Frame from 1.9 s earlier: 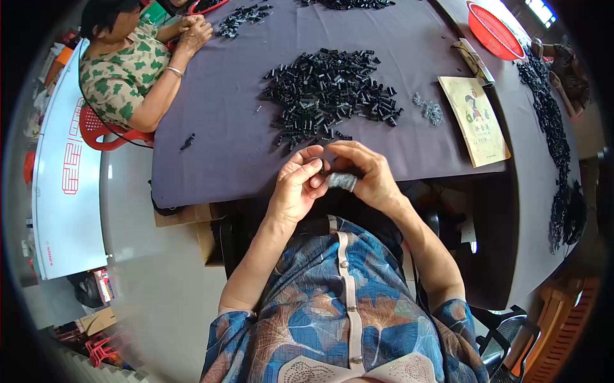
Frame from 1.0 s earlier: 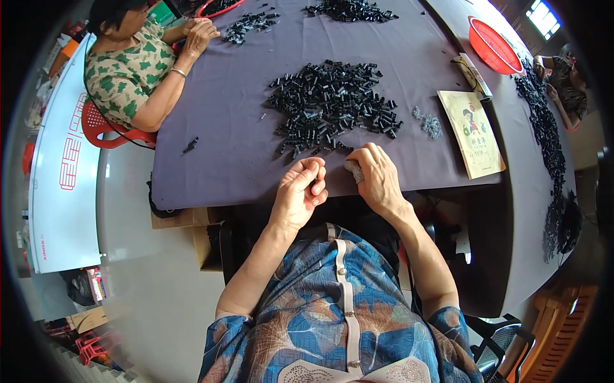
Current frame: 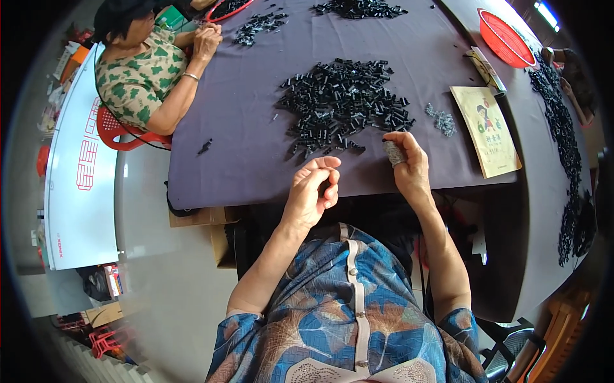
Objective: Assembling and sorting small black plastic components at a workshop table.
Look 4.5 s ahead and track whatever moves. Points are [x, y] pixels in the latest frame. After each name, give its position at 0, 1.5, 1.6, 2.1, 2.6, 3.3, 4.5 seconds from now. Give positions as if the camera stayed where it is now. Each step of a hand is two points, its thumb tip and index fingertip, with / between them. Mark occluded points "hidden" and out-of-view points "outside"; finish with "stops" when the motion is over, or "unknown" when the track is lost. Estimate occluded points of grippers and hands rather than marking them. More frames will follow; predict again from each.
small black plastic part: hidden hidden hidden hidden [318, 159] [324, 161] [338, 171]
left hand: [326, 169]/[334, 161] [340, 132]/[338, 129] [342, 131]/[337, 128] [339, 122]/[335, 121] [314, 160]/[317, 161] [321, 164]/[323, 158] [329, 165]/[330, 165]
right hand: [397, 155]/[387, 136] [386, 160]/[376, 143] [386, 160]/[377, 144] [378, 156]/[371, 142] [351, 161]/[344, 150] [351, 152]/[345, 146] [358, 184]/[350, 168]

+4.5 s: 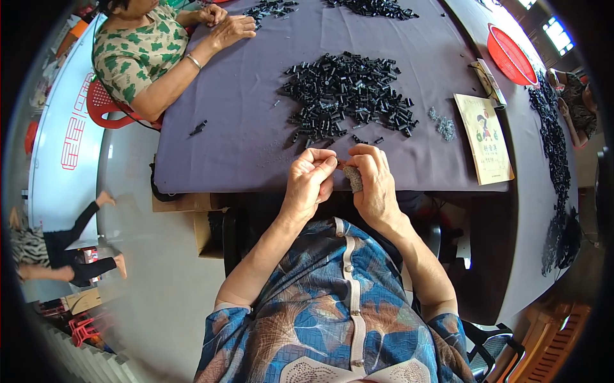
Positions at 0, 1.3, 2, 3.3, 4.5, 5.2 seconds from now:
small black plastic part: [340, 164] [343, 161] [343, 159] [336, 162] [349, 176] [350, 176]
left hand: [331, 156]/[331, 156] [332, 155]/[337, 154] [332, 157]/[336, 149] [328, 161]/[333, 150] [342, 169]/[346, 151] [340, 172]/[344, 152]
right hand: [359, 179]/[353, 162] [392, 149]/[386, 138] [351, 175]/[353, 161] [346, 175]/[349, 165] [339, 191]/[345, 169] [339, 187]/[347, 174]

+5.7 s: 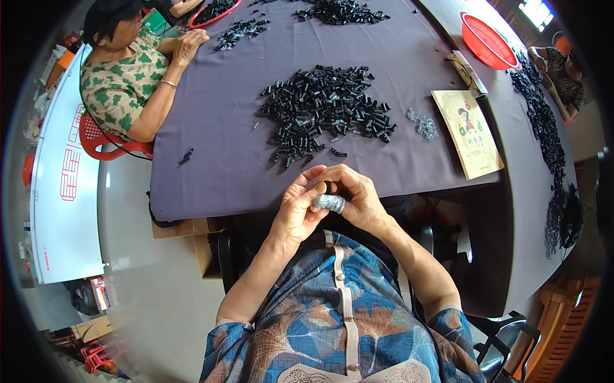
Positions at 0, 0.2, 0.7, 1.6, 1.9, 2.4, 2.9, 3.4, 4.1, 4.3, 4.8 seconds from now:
small black plastic part: [329, 187] [320, 184] [312, 190] hidden hidden hidden hidden hidden hidden hidden hidden
left hand: [320, 182]/[321, 167] [312, 177]/[319, 165] [309, 170]/[321, 169] [311, 170]/[322, 172] [313, 170]/[324, 171] [304, 165]/[314, 161] [330, 151]/[325, 141] [314, 161]/[311, 141] [310, 145]/[308, 136] [314, 145]/[315, 136] [319, 147]/[317, 144]
right hand: [323, 199]/[325, 183] [334, 190]/[331, 169] [353, 143]/[337, 135] [325, 132]/[316, 127] [349, 127]/[339, 118] [380, 161]/[370, 146] [373, 164]/[366, 149] [373, 165]/[369, 148] [375, 168]/[368, 149] [375, 167]/[368, 148] [370, 167]/[362, 150]

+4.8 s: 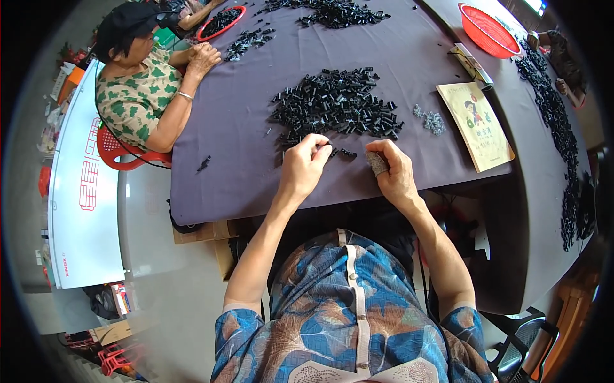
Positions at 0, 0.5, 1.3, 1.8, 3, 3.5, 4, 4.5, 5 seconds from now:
small black plastic part: [325, 146] [338, 177] [337, 180] [337, 182] [332, 184] [332, 185] [333, 181] [333, 179] [330, 176]
left hand: [330, 148]/[328, 145] [335, 176]/[338, 178] [333, 171]/[334, 174] [333, 176]/[334, 181] [326, 176]/[329, 177] [325, 176]/[329, 177] [326, 174]/[327, 176] [324, 172]/[328, 173] [323, 169]/[326, 171]
right hand: [381, 165]/[371, 148] [354, 191]/[346, 177] [357, 193]/[342, 178] [352, 191]/[345, 178] [431, 125]/[421, 115] [428, 125]/[418, 114] [420, 120]/[416, 117] [420, 120]/[417, 112] [420, 123]/[415, 118]

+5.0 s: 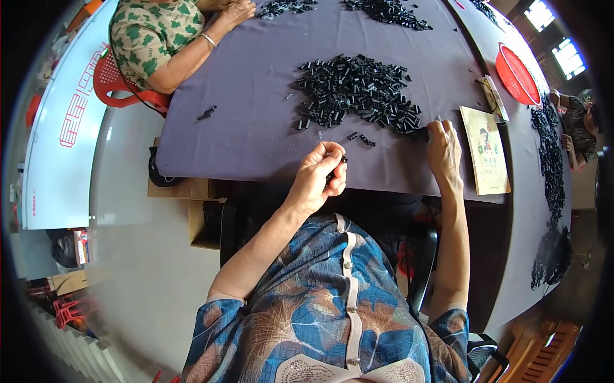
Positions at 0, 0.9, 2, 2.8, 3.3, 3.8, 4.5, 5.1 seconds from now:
small black plastic part: [343, 159] [340, 156] [343, 158] [346, 158] [346, 156] [346, 159] [352, 170] [352, 168]
left hand: [338, 150]/[340, 154] [331, 148]/[337, 149] [336, 150]/[338, 151] [342, 154]/[342, 152] [343, 153]/[346, 150] [339, 152]/[346, 153] [347, 161]/[351, 168] [346, 162]/[350, 170]
right hand: [435, 135]/[431, 128] [380, 155]/[375, 142] [360, 176]/[354, 157] [360, 173]/[356, 157] [354, 163]/[354, 157] [348, 169]/[355, 157] [344, 183]/[350, 159] [342, 180]/[350, 162]

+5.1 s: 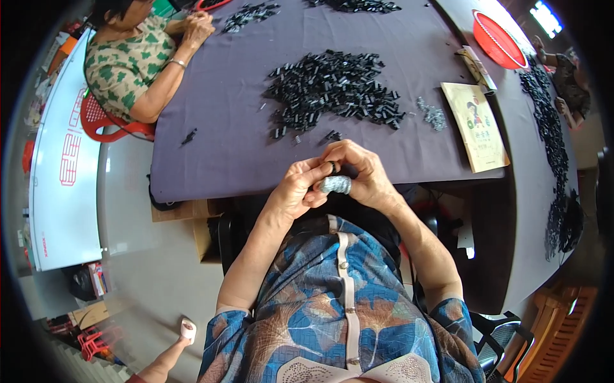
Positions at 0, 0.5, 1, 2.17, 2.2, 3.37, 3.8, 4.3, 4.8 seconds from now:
left hand: [327, 163]/[333, 170] [322, 162]/[329, 169] [319, 162]/[324, 169] [214, 236]/[218, 237] [215, 235]/[219, 235] [185, 218]/[181, 210] [260, 163]/[263, 154] [275, 157]/[278, 149] [276, 156]/[278, 152]
right hand: [326, 182]/[330, 162] [321, 182]/[329, 162] [320, 178]/[325, 158] [332, 167]/[329, 157] [333, 167]/[331, 157] [337, 95]/[334, 78] [363, 121]/[346, 97] [360, 118]/[349, 99] [433, 117]/[433, 97]

